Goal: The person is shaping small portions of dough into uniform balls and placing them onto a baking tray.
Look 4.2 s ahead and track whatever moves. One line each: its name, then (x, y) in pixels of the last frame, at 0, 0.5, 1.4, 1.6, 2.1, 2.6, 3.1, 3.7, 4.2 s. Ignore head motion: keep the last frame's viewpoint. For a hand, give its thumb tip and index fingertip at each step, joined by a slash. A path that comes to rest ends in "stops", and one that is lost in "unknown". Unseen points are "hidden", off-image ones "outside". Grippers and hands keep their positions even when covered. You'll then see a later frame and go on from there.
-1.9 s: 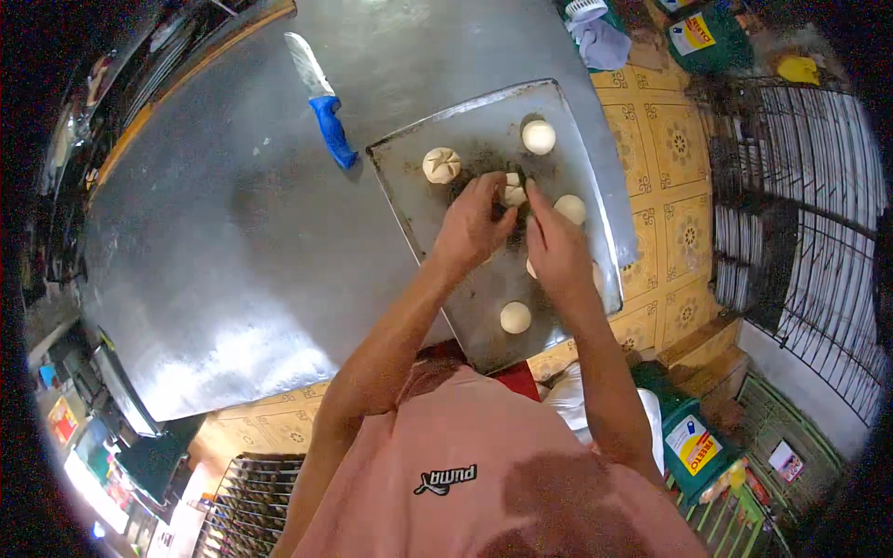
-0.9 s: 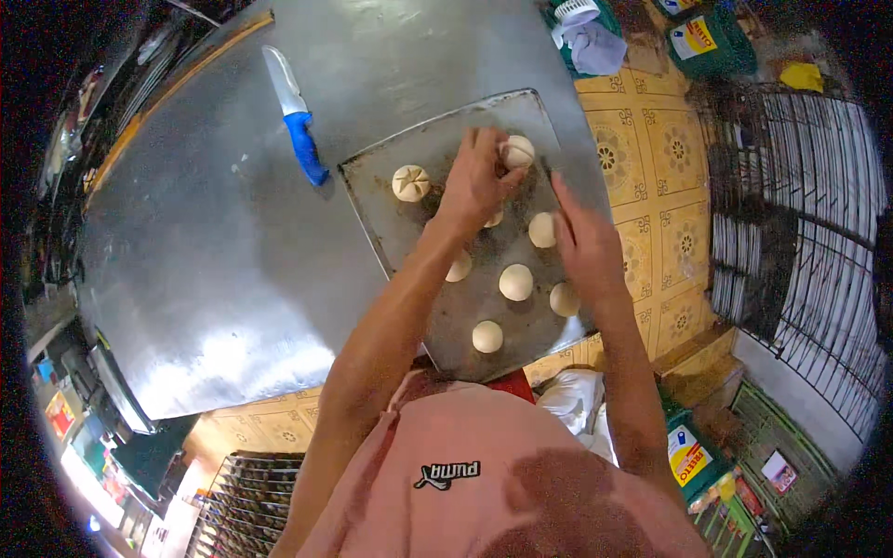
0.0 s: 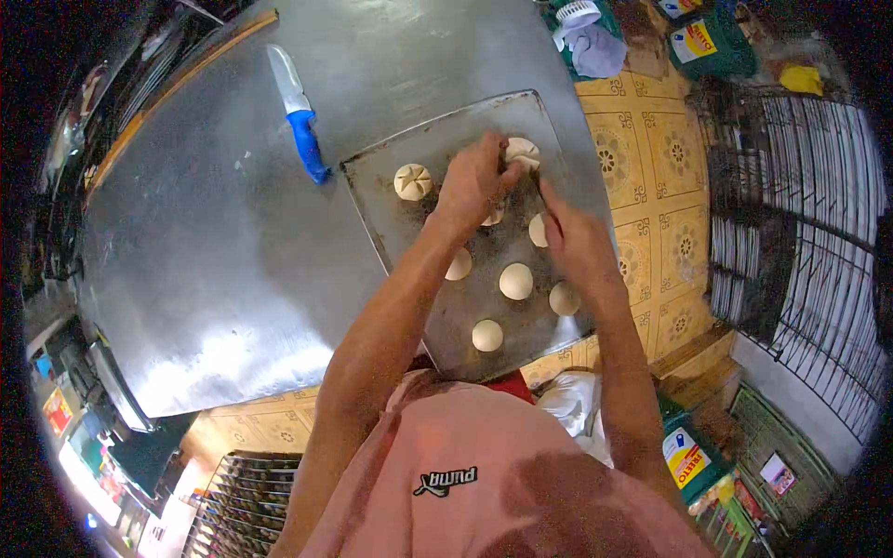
small yellow-handled cutter: (537, 181) (470, 274) (486, 305) (475, 257) (536, 300) (545, 322) (540, 319) (557, 322) (563, 248)
left hand: (514, 167)/(503, 141) (453, 279)/(444, 249) (455, 269)/(443, 248) (465, 272)/(449, 249) (481, 306)/(475, 270) (511, 289)/(508, 264) (512, 286)/(504, 262) (514, 292)/(506, 261) (546, 241)/(539, 211)
right hand: (549, 216)/(546, 178) (486, 312)/(483, 270) (494, 328)/(491, 294) (481, 296)/(481, 259) (535, 344)/(538, 308) (547, 350)/(547, 315) (545, 337)/(546, 305) (556, 344)/(556, 311) (579, 288)/(572, 254)

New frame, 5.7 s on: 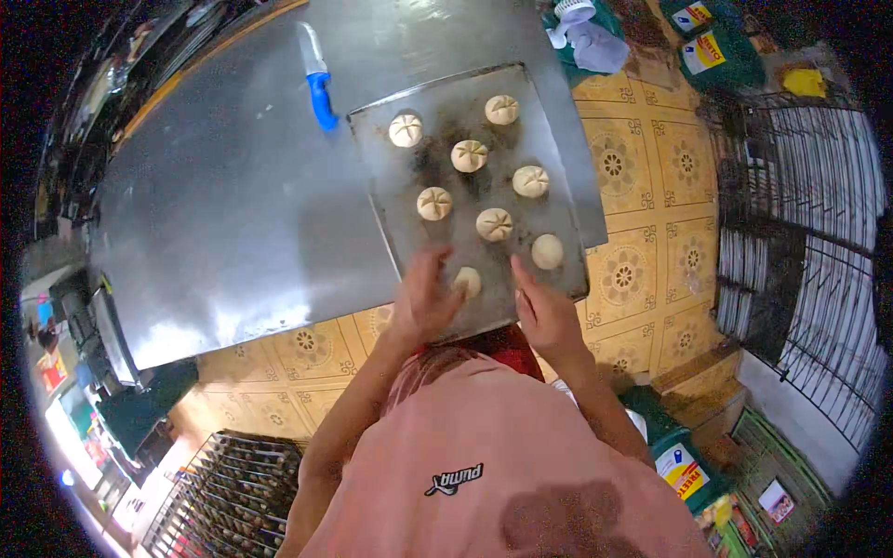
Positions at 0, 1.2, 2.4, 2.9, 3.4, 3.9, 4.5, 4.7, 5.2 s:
small yellow-handled cutter: (513, 258) (504, 317) (552, 236) (557, 240) (567, 257) (604, 299) (589, 271) (602, 274) (606, 164)
dough ball: (469, 155) (469, 155) (469, 155) (469, 155) (469, 155) (469, 155) (469, 157) (463, 158) (412, 189)
dough ball: (501, 109) (501, 109) (501, 109) (501, 109) (501, 109) (501, 109) (505, 113) (500, 111) (397, 122)
dough ball: (434, 204) (434, 204) (434, 204) (434, 204) (434, 204) (434, 204) (428, 203) (423, 213) (432, 257)
dough ball: (530, 181) (530, 181) (530, 181) (530, 181) (530, 181) (530, 181) (528, 186) (528, 185) (480, 153)
dough ball: (466, 283) (465, 270) (465, 275) (465, 275) (465, 275) (465, 275) (453, 280) (454, 296) (517, 288)
dough ball: (547, 251) (547, 251) (547, 249) (548, 248) (546, 253) (546, 252) (541, 260) (545, 266) (553, 196)
left hand: (466, 281)/(456, 248) (468, 284)/(461, 261) (548, 261)/(543, 236) (548, 264)/(538, 240) (550, 267)/(537, 243) (525, 288)/(513, 256) (399, 293)/(401, 289) (391, 310)/(402, 309) (485, 341)/(491, 336)
right hand: (523, 296)/(519, 259) (508, 343)/(501, 310) (564, 275)/(564, 243) (566, 278)/(565, 241) (572, 291)/(572, 255) (598, 319)/(606, 289) (582, 285)/(584, 276) (591, 290)/(593, 275) (608, 183)/(596, 170)

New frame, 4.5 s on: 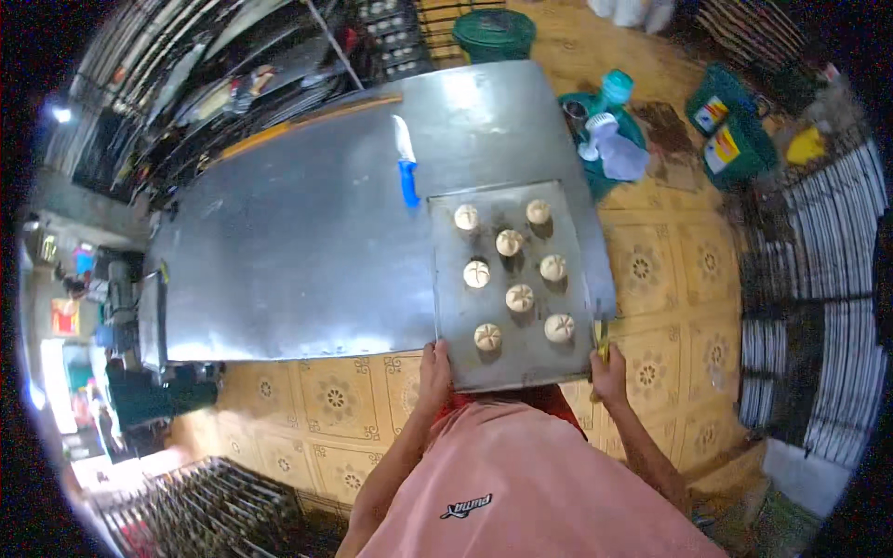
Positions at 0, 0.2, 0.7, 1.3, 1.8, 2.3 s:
metal baking tray: (515, 283) (509, 285) (502, 284) (420, 406) (356, 481) (315, 502)
small yellow-handled cutter: (601, 342) (609, 339) (614, 250) (483, 306) (327, 402) (269, 451)
dough ball: (509, 243) (504, 241) (464, 259) (380, 413) (336, 498) (308, 517)
dough ball: (539, 211) (532, 208) (457, 210) (341, 384) (307, 485) (287, 509)
dough ball: (476, 273) (471, 276) (473, 310) (418, 446) (366, 513) (328, 527)
dough ball: (519, 297) (518, 299) (520, 289) (434, 404) (355, 481) (312, 504)
dough ball: (553, 268) (550, 264) (516, 239) (396, 371) (323, 466) (289, 494)
dough ball: (487, 336) (486, 342) (537, 342) (479, 437) (391, 495) (335, 513)
dough ball: (560, 328) (561, 328) (570, 274) (459, 365) (346, 447) (295, 480)
left hand: (442, 343)/(443, 343) (434, 349)/(442, 355) (507, 387)/(513, 388) (492, 473)/(501, 463) (424, 515)/(433, 505) (366, 523)/(375, 515)
right hand: (594, 352)/(597, 346) (599, 351)/(602, 341) (616, 265)/(607, 256) (484, 318)/(479, 316) (340, 407)/(338, 408) (278, 453)/(278, 452)

